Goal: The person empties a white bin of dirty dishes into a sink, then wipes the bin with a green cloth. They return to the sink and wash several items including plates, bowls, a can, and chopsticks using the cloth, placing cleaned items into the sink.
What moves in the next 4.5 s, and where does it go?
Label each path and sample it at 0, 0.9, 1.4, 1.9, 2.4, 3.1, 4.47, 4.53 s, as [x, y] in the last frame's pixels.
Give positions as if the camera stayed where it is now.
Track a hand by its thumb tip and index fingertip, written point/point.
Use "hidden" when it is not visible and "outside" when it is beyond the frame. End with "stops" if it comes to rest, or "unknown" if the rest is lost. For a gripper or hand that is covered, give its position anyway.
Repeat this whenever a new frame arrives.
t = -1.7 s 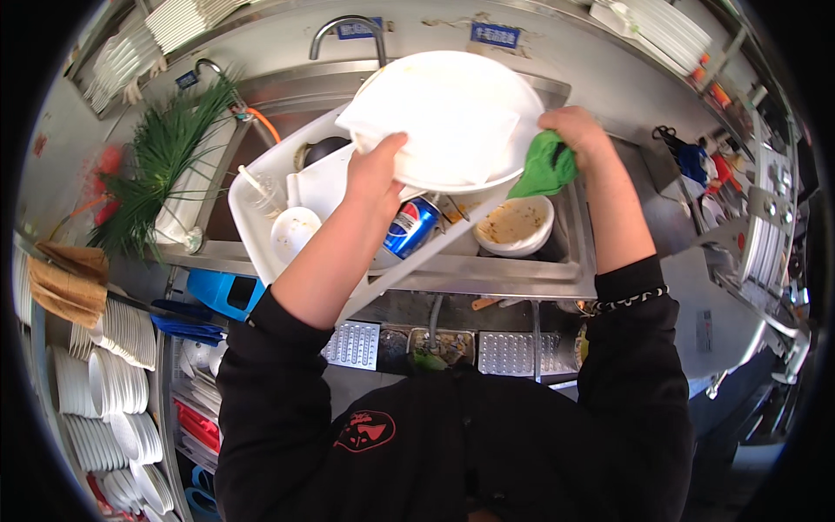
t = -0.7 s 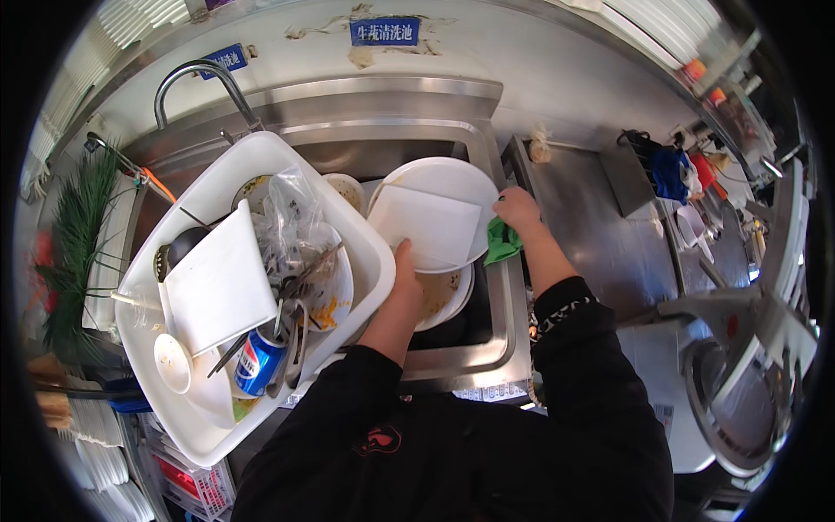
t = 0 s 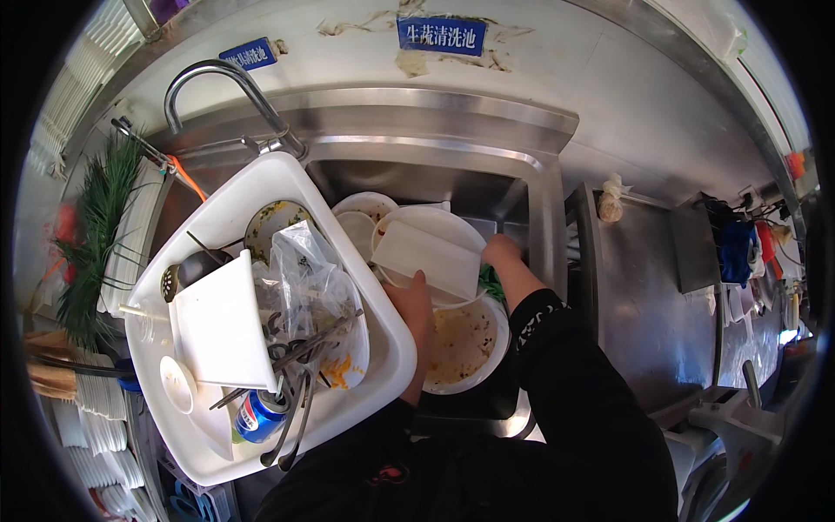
green cloth: [491, 283] [411, 295] [306, 365] [299, 373] [320, 413] [531, 421] [457, 357] [435, 387]
large round white plate: [429, 253] [396, 365] stops
long rectangular white platter: [222, 326] [222, 326] [226, 331] [221, 340] [234, 333] [518, 287] [481, 255] [458, 258]
small white bowl: [177, 385] [177, 385] [177, 385] [191, 353] [167, 336] [467, 190] [489, 220] [489, 220]
left hand: [417, 275]/[389, 276] [481, 342]/[468, 310] [196, 377]/[198, 361] [185, 349]/[185, 350] [166, 331]/[173, 332] [462, 189]/[449, 161] [434, 216]/[429, 206] [430, 216]/[425, 206]
right hand: [488, 252]/[490, 249] [375, 238]/[378, 231] [247, 335]/[267, 318] [244, 347]/[256, 324] [261, 372]/[268, 343] [563, 372]/[563, 355] [459, 312]/[439, 314] [434, 329]/[421, 319]

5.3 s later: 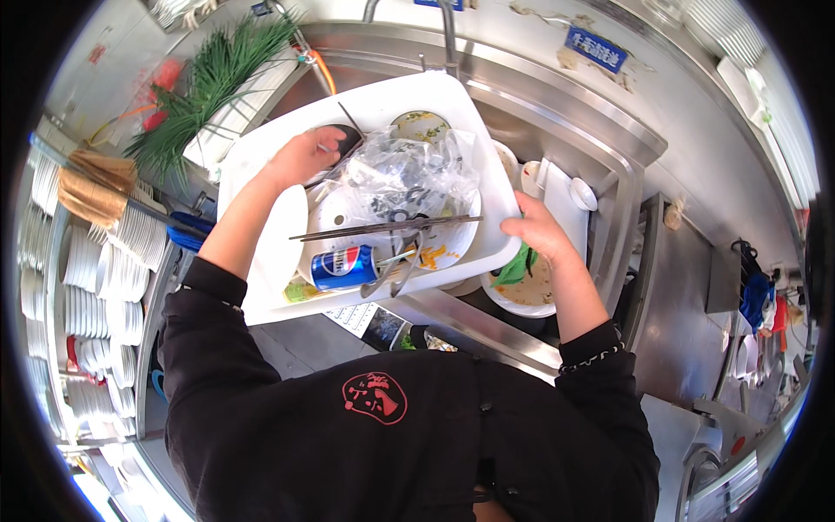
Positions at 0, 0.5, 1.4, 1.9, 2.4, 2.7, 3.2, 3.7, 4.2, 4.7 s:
green cloth: [517, 265] [528, 234] [440, 221] [440, 215] [469, 184] [612, 224] [677, 349] [636, 347] [434, 272] [403, 258]
clear plastic bag: [411, 172] [415, 172] [398, 182] [402, 176] [424, 129] [584, 134] [699, 308] [670, 375] stops
blue Pepsi can: [343, 268] [343, 268] [343, 268] [343, 268] [343, 268] [343, 268] [343, 268] [343, 268] [331, 287] [273, 260]
thin pale drinking straw: [395, 258] [395, 258] [395, 258] [395, 258] [395, 258] [395, 258] [395, 258] [395, 258] [395, 258] [363, 201]
left hand: [341, 155]/[346, 135] [375, 203]/[368, 147] [383, 169]/[380, 164] [381, 154]/[372, 131] [384, 185]/[380, 155] [532, 188]/[538, 154] [665, 322]/[675, 313] [530, 241]/[552, 221] [334, 298]/[347, 257] [309, 261]/[309, 198]
right hand: [505, 227]/[492, 203] [491, 196]/[504, 163] [386, 206]/[400, 168] [397, 165]/[405, 152] [446, 98]/[453, 97] [626, 121]/[634, 119] [718, 308]/[717, 316] [660, 299]/[682, 285] [380, 251]/[378, 234] [356, 211]/[347, 192]

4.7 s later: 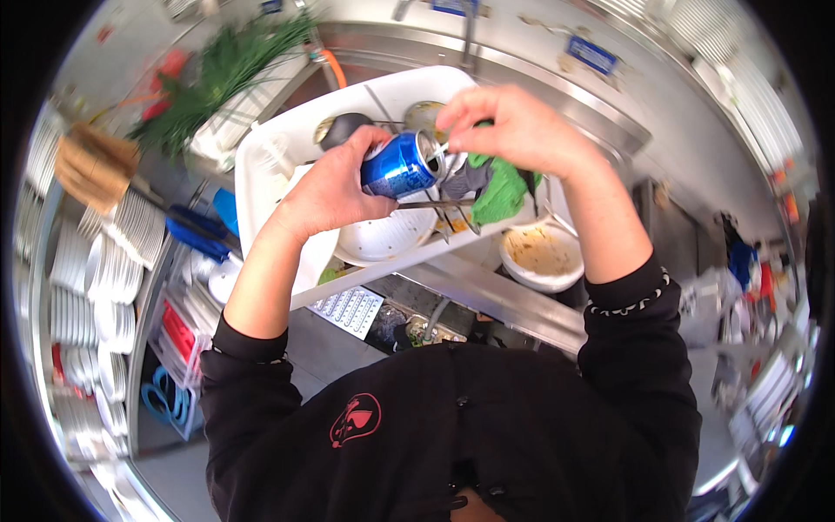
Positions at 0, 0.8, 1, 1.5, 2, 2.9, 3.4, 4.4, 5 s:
green cloth: [497, 187] [605, 406] [565, 410] [472, 381] [523, 379] [518, 366] [511, 308] [440, 175] [423, 176]
blue Pepsi can: [402, 164] [507, 320] [466, 325] [494, 333] [558, 365] [588, 350] [600, 343] stops
thin pale drinking straw: [442, 147] [621, 370] [572, 378] hidden hidden hidden hidden hidden hidden
left hand: [385, 204]/[386, 144] [493, 347]/[499, 301] [463, 350]/[461, 308] [486, 355]/[491, 319] [540, 367]/[560, 346] [523, 354]/[526, 351] [502, 301]/[510, 288] [296, 194]/[292, 188] [294, 159]/[256, 145]
right hand: [455, 145]/[443, 130] [654, 370]/[645, 368] [593, 378]/[588, 377] [487, 357]/[512, 341] [546, 361]/[560, 368] [539, 348]/[540, 347] [510, 321]/[529, 287] [406, 145]/[407, 140] [387, 169]/[380, 149]

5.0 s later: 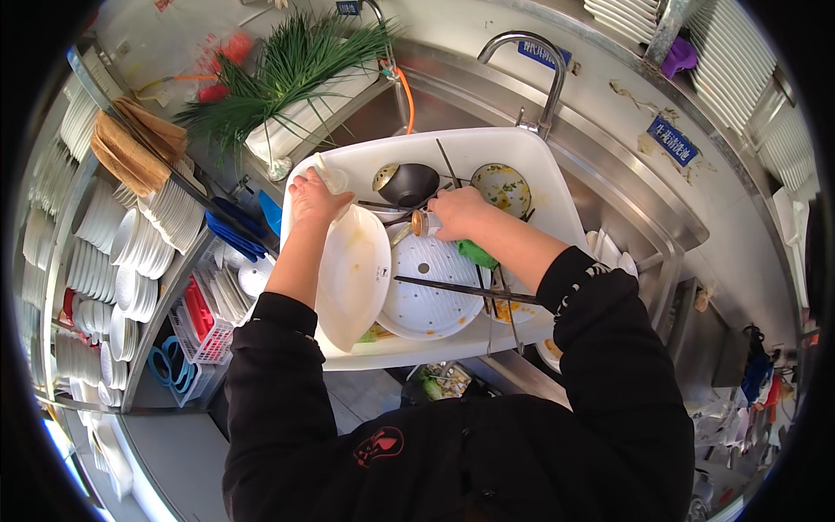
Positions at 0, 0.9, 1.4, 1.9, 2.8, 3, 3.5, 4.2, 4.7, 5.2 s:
green cloth: [478, 252] [586, 447] [519, 473] [530, 452] [544, 424] [548, 424] [510, 452] [503, 287] [436, 203] [416, 177]
clear plastic cup with straw: [329, 180] [462, 252] [562, 471] [567, 424] [617, 393] [614, 392] hidden hidden hidden hidden
white can with gold top: [427, 222] [654, 397] [560, 456] [577, 430] [593, 413] [593, 413] hidden hidden hidden hidden
dark chopsticks: [467, 290] [467, 290] [467, 290] [467, 290] [467, 290] [467, 290] [467, 290] [467, 290] [467, 290] [452, 266]
metal tongs: [502, 311] [502, 311] [502, 311] [502, 311] [502, 311] [502, 311] [502, 311] [502, 311] [502, 311] [493, 269]
left hand: [349, 199]/[311, 173] [438, 263]/[436, 138] [541, 478]/[581, 462] [555, 431]/[577, 415] [613, 404]/[618, 379] [595, 407]/[601, 386] [440, 400]/[440, 399] [442, 313]/[456, 258] [436, 213]/[432, 194] [407, 165]/[404, 165]
right hand: [443, 237]/[440, 211] [611, 422]/[654, 370] [543, 452]/[557, 454] [571, 425]/[575, 433] [559, 419]/[561, 418] [563, 421]/[565, 420] [531, 436]/[532, 432] [537, 240]/[535, 227] [507, 316]/[488, 259] [479, 289]/[480, 280]

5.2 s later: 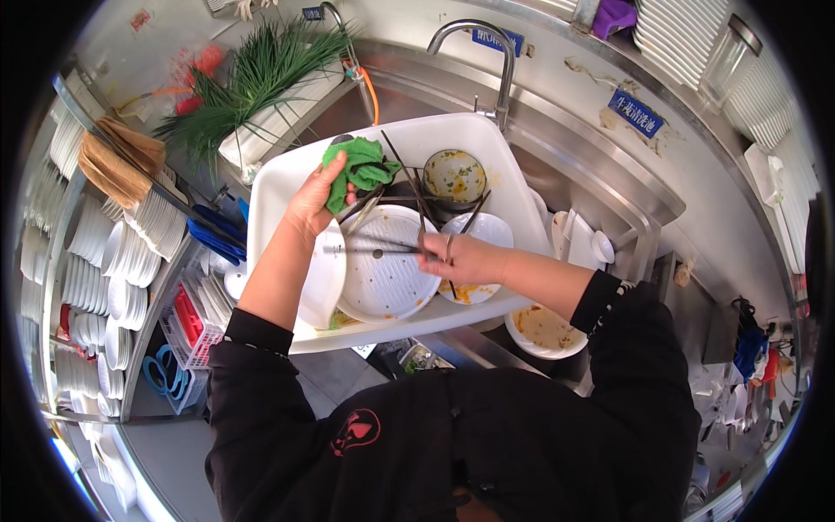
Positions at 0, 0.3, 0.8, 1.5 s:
green cloth: [359, 167] [356, 202] [360, 229] [360, 229]
dark chopsticks: [398, 248] [458, 109] [459, 139] [422, 158]
metal tongs: [437, 248] [470, 165] [439, 178] [437, 196]
left hand: [348, 156]/[349, 156] [358, 180]/[355, 177] [379, 219]/[355, 212] [372, 212]/[363, 197]
right hand: [426, 269]/[428, 260] [444, 131]/[445, 148] [443, 123]/[438, 140] [414, 155]/[418, 168]

